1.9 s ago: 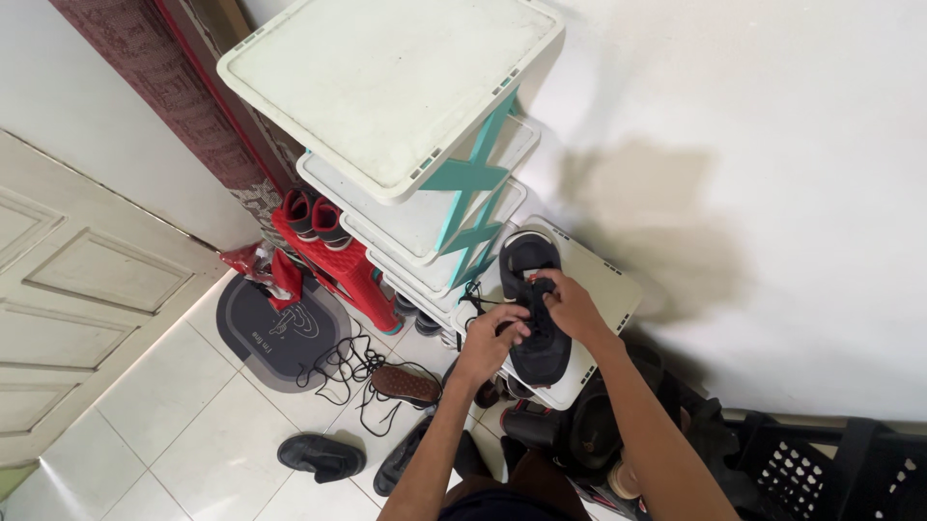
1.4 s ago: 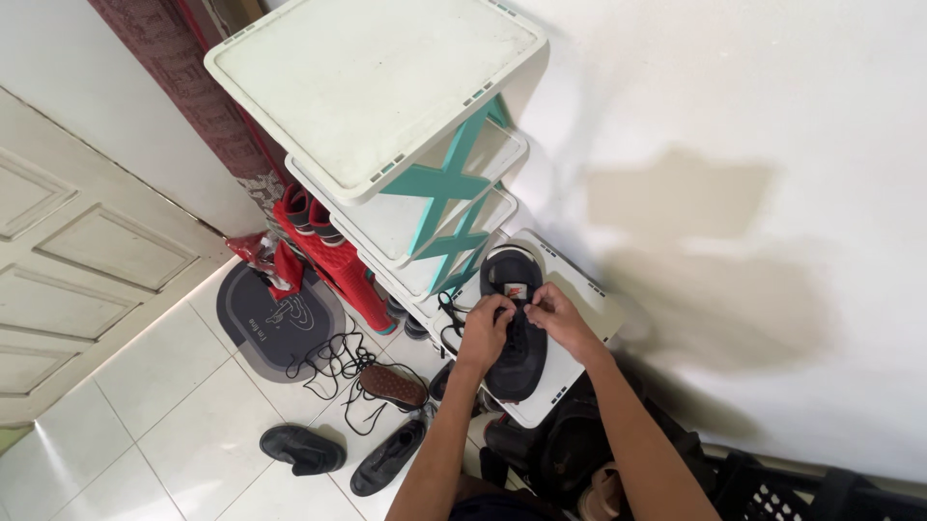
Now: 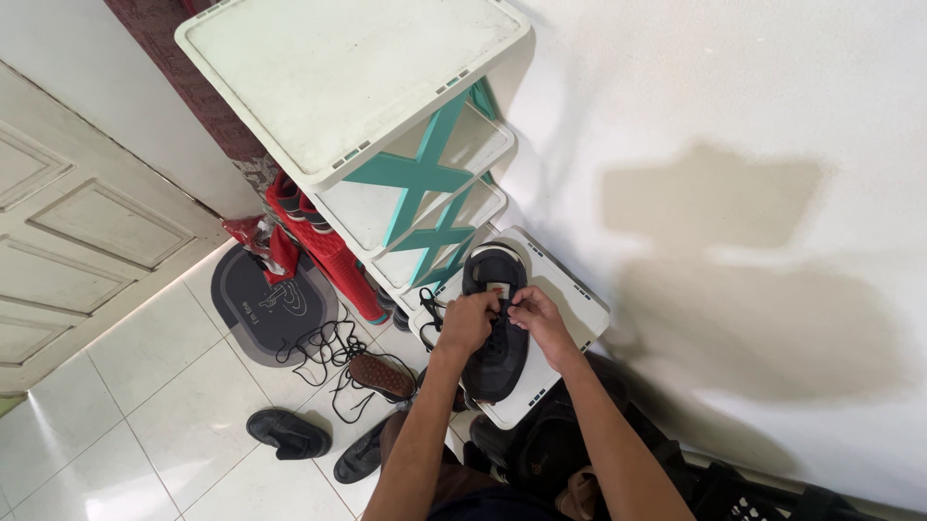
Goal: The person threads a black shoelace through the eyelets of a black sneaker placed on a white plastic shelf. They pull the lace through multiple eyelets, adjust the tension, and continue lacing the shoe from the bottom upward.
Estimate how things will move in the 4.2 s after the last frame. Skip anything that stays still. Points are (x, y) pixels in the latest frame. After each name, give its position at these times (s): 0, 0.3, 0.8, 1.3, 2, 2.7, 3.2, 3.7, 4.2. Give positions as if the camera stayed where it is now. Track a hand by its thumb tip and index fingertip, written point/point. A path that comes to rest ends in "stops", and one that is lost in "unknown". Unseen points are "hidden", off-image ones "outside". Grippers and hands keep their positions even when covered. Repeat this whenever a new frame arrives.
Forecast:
black shoelace: (494, 324) (495, 321) (441, 318) (447, 319) (489, 323) (495, 324) (507, 326) (493, 318) (498, 314)
left hand: (492, 313)/(496, 310) (493, 314)/(501, 304) (494, 311)/(495, 304) (494, 338)/(501, 314) (499, 331)/(492, 314) (476, 333)/(477, 329) (458, 323)/(472, 310) (489, 347)/(462, 320) (491, 346)/(472, 334)
right hand: (510, 310)/(515, 304) (509, 310)/(512, 304) (508, 307)/(509, 302) (510, 307)/(511, 301) (499, 326)/(510, 317) (545, 298)/(543, 305) (600, 256)/(598, 262) (513, 339)/(532, 343) (556, 287)/(549, 301)

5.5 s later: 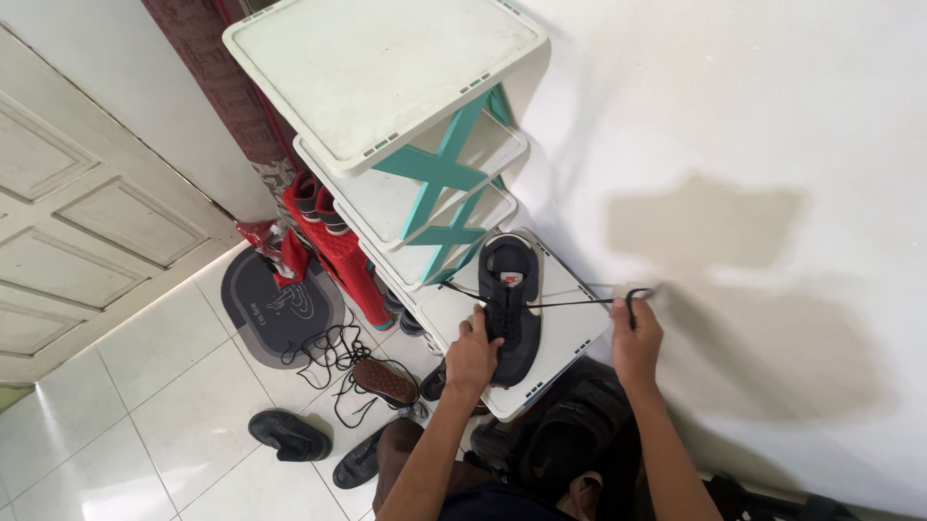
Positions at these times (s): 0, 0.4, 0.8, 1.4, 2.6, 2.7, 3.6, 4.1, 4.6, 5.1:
black shoelace: (521, 305) (511, 315) (511, 319) (508, 314) (499, 314) (500, 314) (503, 306) (500, 306) (497, 303) (485, 295)
left hand: (502, 341)/(474, 304) (475, 319)/(482, 323) (500, 317)/(490, 316) (502, 316)/(496, 287) (490, 310)/(488, 299) (491, 311)/(488, 301) (497, 305)/(493, 305) (481, 300)/(483, 302) (492, 305)/(490, 288) (445, 285)/(436, 268)
right hand: (616, 299)/(614, 313) (636, 291)/(629, 292) (578, 308)/(571, 298) (513, 302)/(508, 294) (509, 304)/(509, 297) (508, 303)/(508, 296) (505, 309)/(511, 287) stops

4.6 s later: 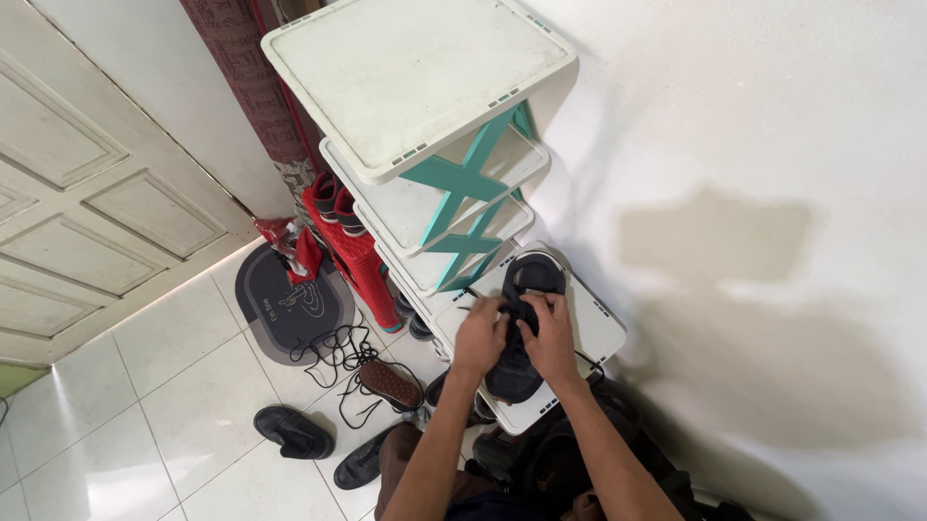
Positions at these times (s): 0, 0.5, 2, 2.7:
left hand: (505, 317)/(503, 300) (459, 295)/(450, 277) (483, 299)/(485, 295) (504, 316)/(500, 316)

